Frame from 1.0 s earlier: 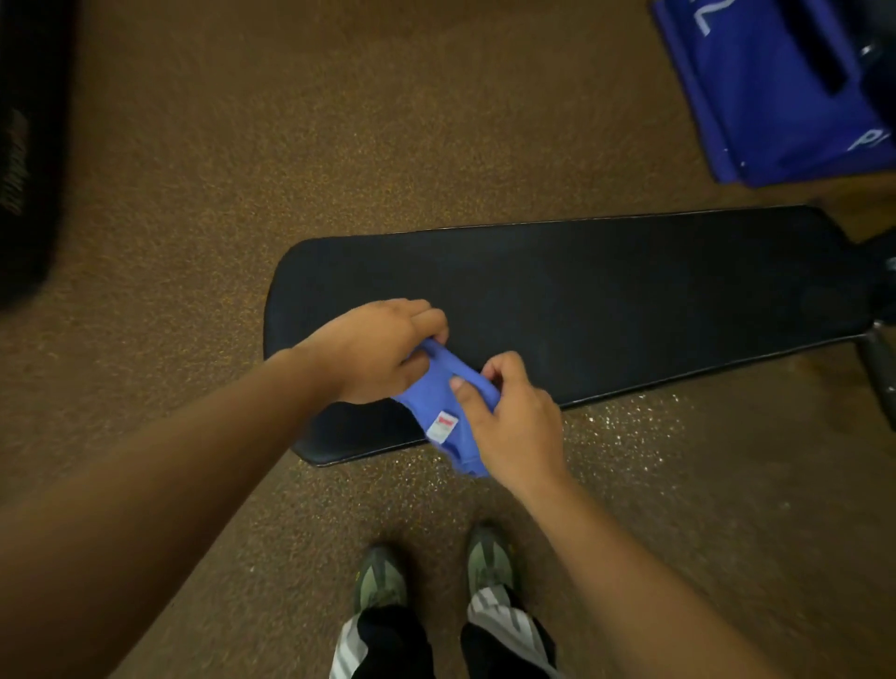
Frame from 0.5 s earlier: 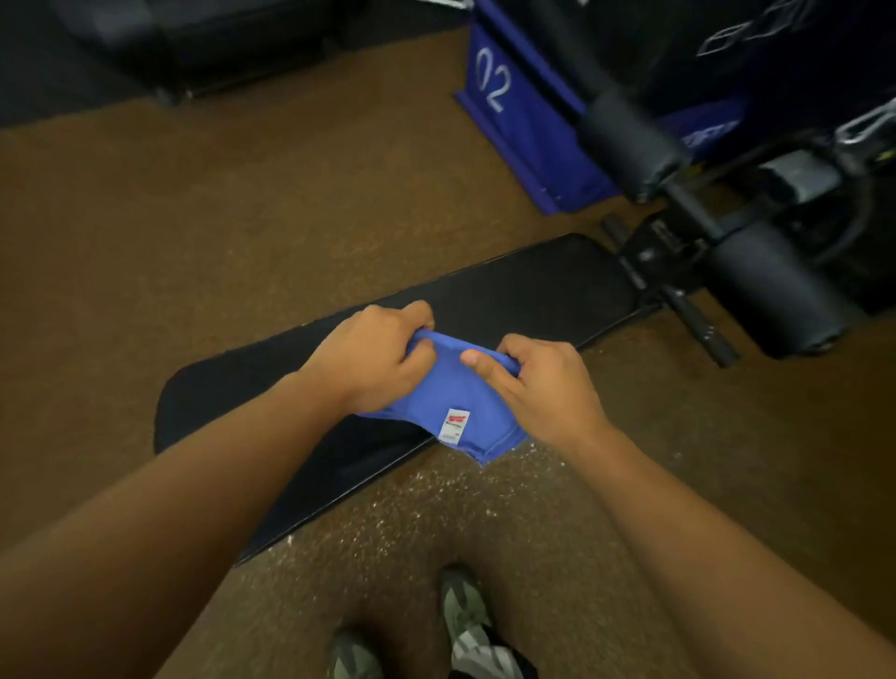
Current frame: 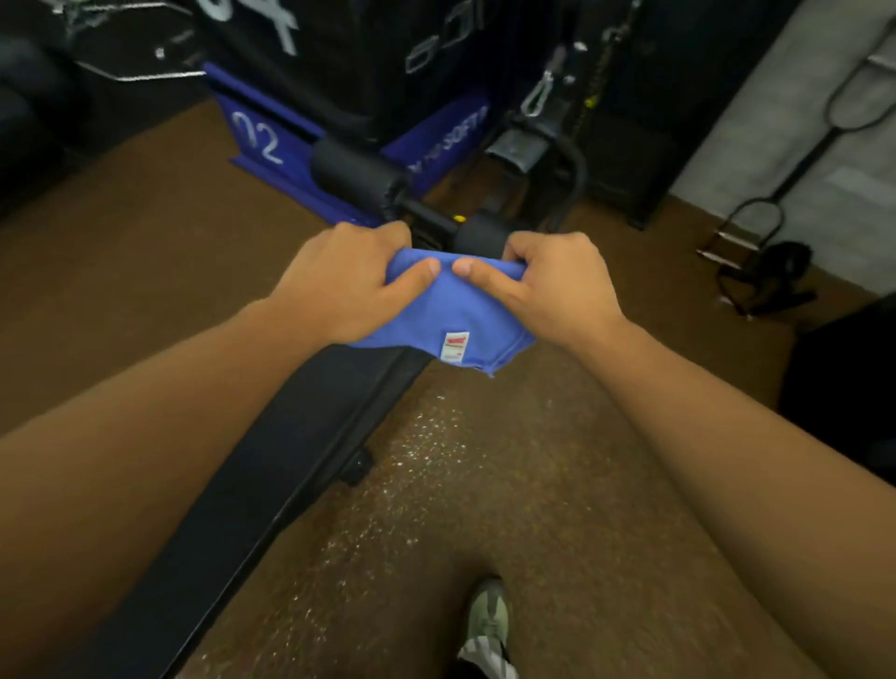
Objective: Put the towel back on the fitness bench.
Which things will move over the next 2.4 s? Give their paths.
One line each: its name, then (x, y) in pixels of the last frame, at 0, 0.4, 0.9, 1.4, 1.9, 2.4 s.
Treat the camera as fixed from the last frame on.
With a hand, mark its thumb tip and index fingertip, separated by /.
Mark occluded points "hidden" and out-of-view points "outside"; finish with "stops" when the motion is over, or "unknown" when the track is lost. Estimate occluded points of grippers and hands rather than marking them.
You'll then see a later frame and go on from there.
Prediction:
blue towel with white label: (448, 308) (612, 212) (664, 77) (543, 191) (519, 239) (522, 230)
left hand: (427, 263)/(388, 264) (580, 171)/(561, 174) (620, 8)/(602, 4) (518, 169)/(516, 150) (482, 242)/(493, 197) (497, 230)/(499, 186)
right hand: (461, 262)/(519, 283) (651, 213)/(686, 213) (766, 40)/(781, 32) (591, 187)/(607, 184) (558, 248)/(571, 233) (551, 232)/(578, 221)

